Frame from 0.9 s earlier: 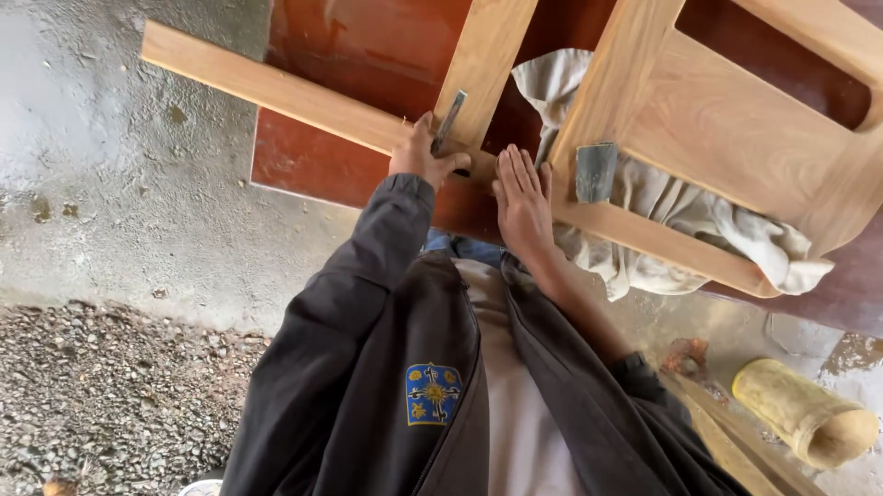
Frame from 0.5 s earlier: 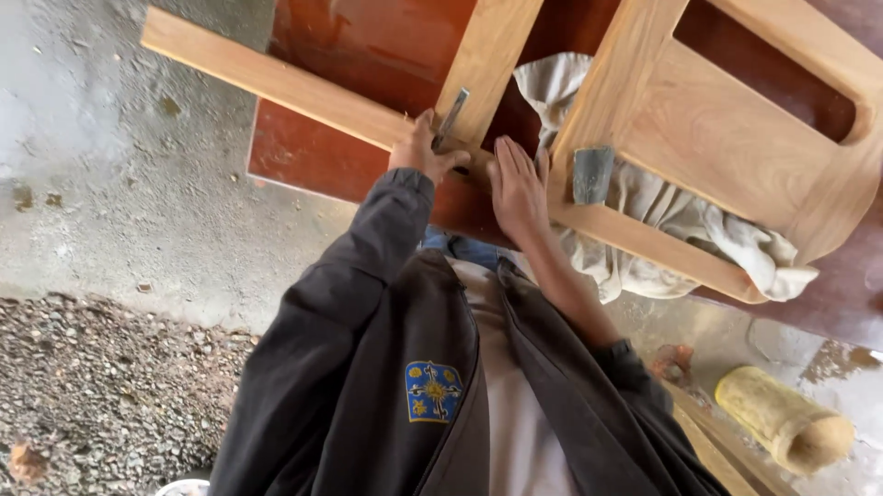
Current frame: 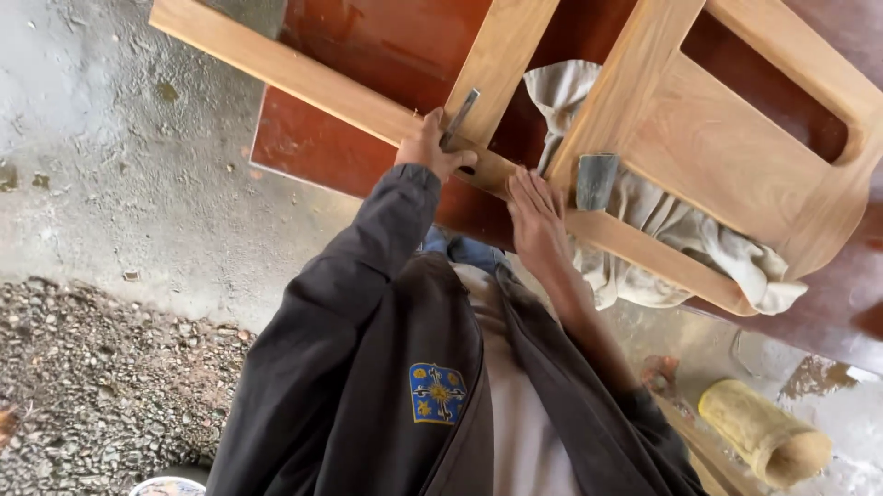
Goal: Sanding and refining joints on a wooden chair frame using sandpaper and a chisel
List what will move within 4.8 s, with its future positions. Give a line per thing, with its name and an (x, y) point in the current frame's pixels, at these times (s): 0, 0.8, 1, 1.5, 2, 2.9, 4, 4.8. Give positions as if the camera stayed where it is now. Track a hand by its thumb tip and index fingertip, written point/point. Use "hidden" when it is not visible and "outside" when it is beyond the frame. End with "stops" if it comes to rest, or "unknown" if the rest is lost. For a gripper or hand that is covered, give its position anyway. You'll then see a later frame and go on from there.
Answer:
right hand: (513, 196)/(517, 168) (516, 181)/(520, 154) (513, 172)/(513, 155) (515, 181)/(513, 157) (509, 184)/(507, 157) (505, 181)/(505, 156) (531, 183)/(528, 158) (534, 187)/(527, 166)

